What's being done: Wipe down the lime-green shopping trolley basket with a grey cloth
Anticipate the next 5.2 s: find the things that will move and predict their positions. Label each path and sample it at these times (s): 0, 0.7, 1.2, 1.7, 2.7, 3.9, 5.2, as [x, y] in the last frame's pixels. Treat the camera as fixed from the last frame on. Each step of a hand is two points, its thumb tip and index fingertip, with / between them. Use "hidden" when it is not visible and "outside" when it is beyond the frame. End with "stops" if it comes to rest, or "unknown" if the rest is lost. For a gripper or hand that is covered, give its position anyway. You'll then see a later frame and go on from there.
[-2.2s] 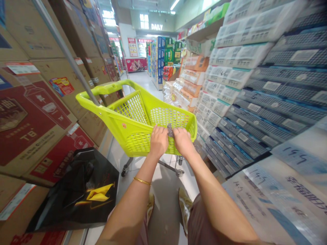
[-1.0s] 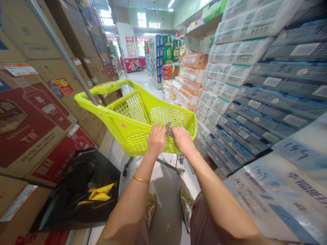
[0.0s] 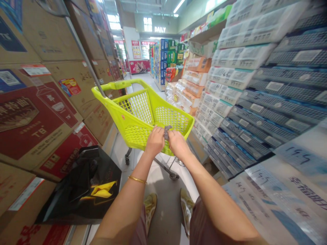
grey cloth: [167, 133] [168, 132] [172, 136] [167, 134] [167, 139] [178, 129] [164, 138]
left hand: [163, 136]/[167, 135] [165, 135]/[168, 136] [166, 133]/[167, 136] [163, 135]/[165, 136] [160, 133]/[162, 135] [157, 133]/[159, 135] [160, 137]/[165, 135]
right hand: [171, 138]/[167, 135] [171, 138]/[168, 135] [179, 141]/[174, 141] [172, 139]/[167, 136] [169, 142]/[164, 136] [177, 130]/[187, 114] [164, 137]/[161, 133]

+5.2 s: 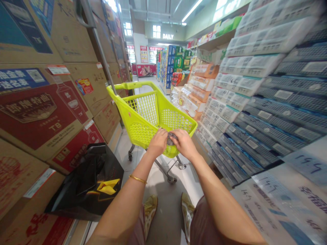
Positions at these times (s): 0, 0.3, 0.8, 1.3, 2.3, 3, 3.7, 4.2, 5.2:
grey cloth: [171, 138] [169, 139] [172, 140] [177, 143] [178, 141] [165, 144] [157, 144] [166, 143] [162, 142]
left hand: [167, 137]/[172, 136] [166, 138]/[170, 137] [169, 137]/[172, 138] [168, 135]/[169, 138] [165, 135]/[167, 137] [157, 138]/[160, 139] [157, 143]/[161, 141] [161, 141]/[160, 146] [159, 140]/[160, 145]
right hand: [171, 137]/[168, 133] [170, 141]/[166, 134] [175, 142]/[170, 136] [177, 143]/[174, 138] [178, 142]/[176, 138] [168, 146]/[165, 141] [158, 147]/[155, 144] [168, 146]/[166, 143] [160, 150]/[159, 147]

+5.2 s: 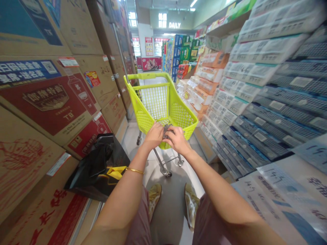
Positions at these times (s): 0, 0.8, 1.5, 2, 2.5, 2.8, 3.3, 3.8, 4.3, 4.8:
grey cloth: [167, 131] [166, 132] [168, 132] [181, 130] [169, 134] [178, 131] [169, 133] [176, 130] [171, 132] [171, 131]
left hand: [164, 130]/[164, 135] [164, 129]/[164, 135] [167, 129]/[167, 135] [167, 129]/[165, 135] [166, 129]/[165, 134] [167, 129]/[166, 135] [167, 129]/[167, 134] [170, 130]/[169, 134] [168, 131]/[169, 134] [168, 132]/[170, 132]
right hand: [164, 139]/[163, 136] [165, 137]/[163, 136] [167, 137]/[166, 134] [179, 131]/[177, 126] [166, 137]/[163, 133] [175, 131]/[174, 129] [168, 135]/[165, 133] [176, 132]/[173, 129] [171, 140]/[167, 135] [171, 140]/[167, 137]

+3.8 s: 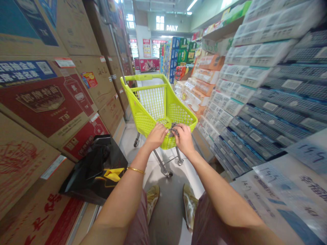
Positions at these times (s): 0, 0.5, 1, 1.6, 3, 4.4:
grey cloth: [173, 131] [168, 133] [169, 132] [169, 133] [167, 135] [167, 148]
left hand: [168, 131]/[167, 135] [166, 132]/[167, 135] [166, 132]/[168, 133] [166, 133]/[170, 132] [164, 140]/[166, 139] [166, 138]/[167, 139]
right hand: [174, 132]/[171, 130] [169, 140]/[165, 136] [169, 140]/[165, 138] [169, 141]/[166, 140] [169, 141]/[166, 140] [168, 151]/[168, 150]

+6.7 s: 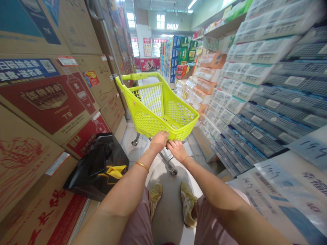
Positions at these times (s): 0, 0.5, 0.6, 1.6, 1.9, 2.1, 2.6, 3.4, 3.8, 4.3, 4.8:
lime-green shopping trolley: [159, 109] [158, 109] [158, 109] [157, 108] [157, 108] [157, 108] [156, 108] [157, 109] [160, 110] [166, 108] [172, 109]
grey cloth: [168, 143] [170, 133] [169, 135] [176, 128] [178, 126] [184, 123] [177, 124] [172, 128] [170, 129] [170, 130] [166, 139]
left hand: [167, 136]/[168, 137] [164, 137]/[167, 136] [164, 137]/[167, 136] [174, 129]/[176, 127] [174, 127]/[174, 129] [174, 127]/[175, 129] [171, 128]/[171, 131] [159, 128]/[160, 131] [156, 128]/[158, 131] [165, 131]/[168, 133] [165, 132]/[169, 134]
right hand: [168, 147]/[167, 145] [171, 138]/[168, 134] [171, 139]/[167, 136] [175, 129]/[173, 124] [180, 126]/[178, 125] [186, 122]/[183, 122] [178, 125]/[177, 124] [170, 128]/[171, 128] [167, 128]/[169, 128] [168, 133]/[167, 130] [165, 144]/[162, 143]

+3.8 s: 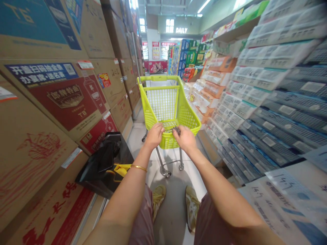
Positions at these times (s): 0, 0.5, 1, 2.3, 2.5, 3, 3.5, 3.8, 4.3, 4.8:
lime-green shopping trolley: [168, 112] [174, 111] [179, 112] [181, 112] stops
grey cloth: [177, 131] [177, 132] [172, 140] [177, 138] [175, 141] [176, 138] [177, 142] [180, 135] [178, 144] [181, 135]
left hand: [163, 129]/[165, 132] [172, 133]/[174, 135] [171, 134]/[175, 136] [174, 135]/[178, 134] [174, 135]/[178, 134] [172, 140]/[170, 141] [174, 147]/[174, 147] [175, 144]/[175, 143] stops
right hand: [174, 130]/[176, 130] [174, 135]/[174, 132] [171, 146]/[168, 144] [175, 140]/[173, 138] [175, 144]/[173, 142] [177, 141]/[175, 139] [180, 147]/[177, 145] [183, 140]/[179, 137] [179, 148]/[177, 147] [184, 139]/[180, 136]

